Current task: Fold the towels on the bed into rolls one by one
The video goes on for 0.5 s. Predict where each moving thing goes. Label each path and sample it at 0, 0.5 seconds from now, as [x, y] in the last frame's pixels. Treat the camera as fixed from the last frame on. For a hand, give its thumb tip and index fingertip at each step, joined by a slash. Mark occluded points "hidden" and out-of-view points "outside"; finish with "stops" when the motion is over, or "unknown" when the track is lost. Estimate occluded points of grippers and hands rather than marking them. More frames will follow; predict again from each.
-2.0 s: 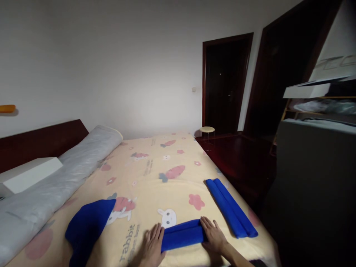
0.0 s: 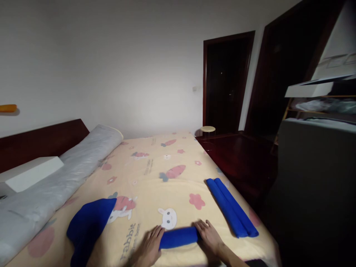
left hand: [157, 253]/[164, 229] [154, 249]/[157, 233]

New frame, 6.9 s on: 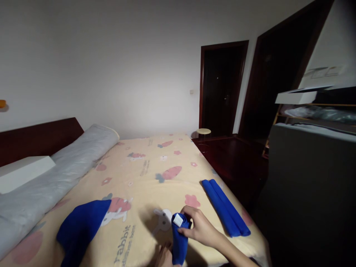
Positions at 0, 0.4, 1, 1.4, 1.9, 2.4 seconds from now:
blue towel with white tag: [180, 239] [183, 230] [202, 209] [212, 185] [224, 202] [221, 198]
right hand: [182, 232]/[183, 222] [186, 216]/[187, 211] [205, 195]/[205, 190] [215, 173]/[212, 167] [250, 228]/[233, 215] [226, 213]/[231, 203]

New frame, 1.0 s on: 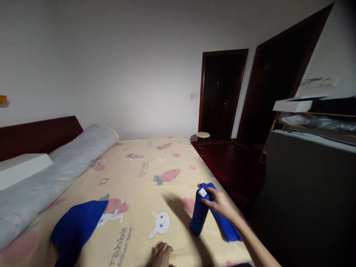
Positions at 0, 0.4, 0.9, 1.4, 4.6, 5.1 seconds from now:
blue towel with white tag: [200, 212] [211, 188] [221, 206] [219, 202] hidden hidden
left hand: outside/[174, 254] [176, 264]/[177, 254] outside/[174, 255] outside/[173, 255] [141, 246]/[144, 240] [90, 259]/[85, 259]
right hand: [203, 198]/[203, 193] [214, 176]/[211, 170] [246, 232]/[230, 219] [223, 217]/[228, 207] unknown

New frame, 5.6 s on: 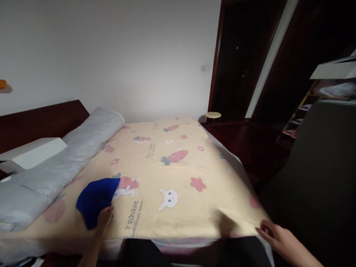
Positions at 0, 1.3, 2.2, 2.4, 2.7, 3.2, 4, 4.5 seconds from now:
blue towel: [97, 199] [194, 203] [187, 194] [184, 197] [189, 210] [187, 214] [181, 196] [181, 195]
left hand: [117, 204]/[116, 208] [191, 234]/[196, 228] [184, 223]/[186, 223] [184, 223]/[183, 229] [181, 216]/[179, 215] [151, 198]/[160, 191] [130, 193]/[130, 191] [122, 191]/[121, 191]

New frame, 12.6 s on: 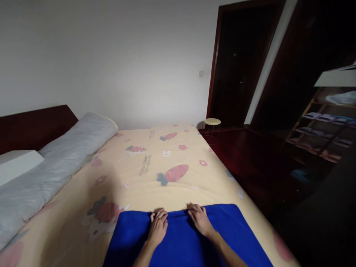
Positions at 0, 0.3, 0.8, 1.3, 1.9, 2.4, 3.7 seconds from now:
blue towel: [182, 241] [181, 240] [177, 238] [178, 236] [180, 233] stops
left hand: [164, 221]/[170, 216] [164, 216]/[168, 206] [160, 221]/[160, 209] [131, 221]/[130, 211] [173, 220]/[174, 207] [135, 221]/[134, 210] [173, 227]/[173, 213]
right hand: [188, 211]/[185, 215] [189, 211]/[185, 203] [189, 218]/[188, 208] [223, 205]/[220, 201] [179, 222]/[177, 209] [222, 214]/[225, 203] [186, 226]/[185, 212]

